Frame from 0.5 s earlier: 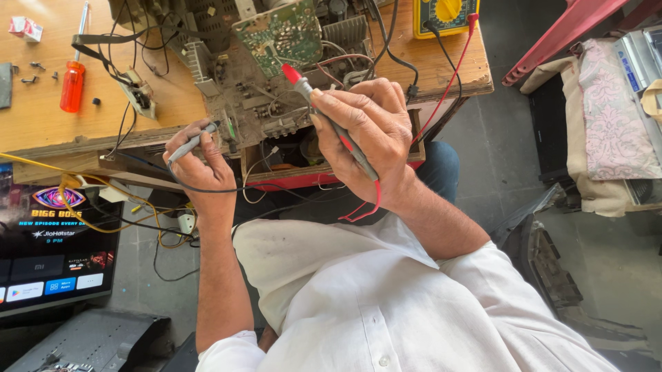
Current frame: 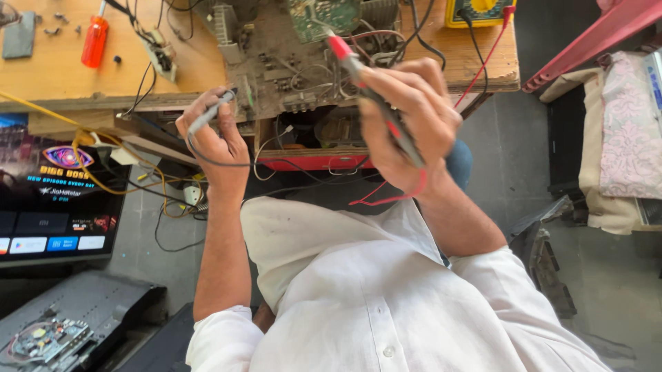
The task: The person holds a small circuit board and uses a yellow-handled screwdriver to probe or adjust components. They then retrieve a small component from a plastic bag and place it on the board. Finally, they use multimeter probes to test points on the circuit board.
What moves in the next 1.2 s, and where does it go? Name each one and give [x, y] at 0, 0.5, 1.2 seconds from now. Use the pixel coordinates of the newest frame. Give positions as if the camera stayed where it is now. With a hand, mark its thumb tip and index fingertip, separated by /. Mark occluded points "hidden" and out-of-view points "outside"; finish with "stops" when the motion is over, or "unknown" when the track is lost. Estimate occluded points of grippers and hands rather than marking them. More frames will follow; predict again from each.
red-tipped gray multimeter probe: [378, 100] [392, 184] [386, 177]
gray multimeter probe with black lead: [210, 114] [325, 183] [356, 169]
left hand: [226, 105]/[220, 99] [327, 183]/[316, 178] [344, 194]/[336, 181]
right hand: [364, 94]/[371, 72] [368, 169]/[374, 169] [365, 160]/[367, 156]

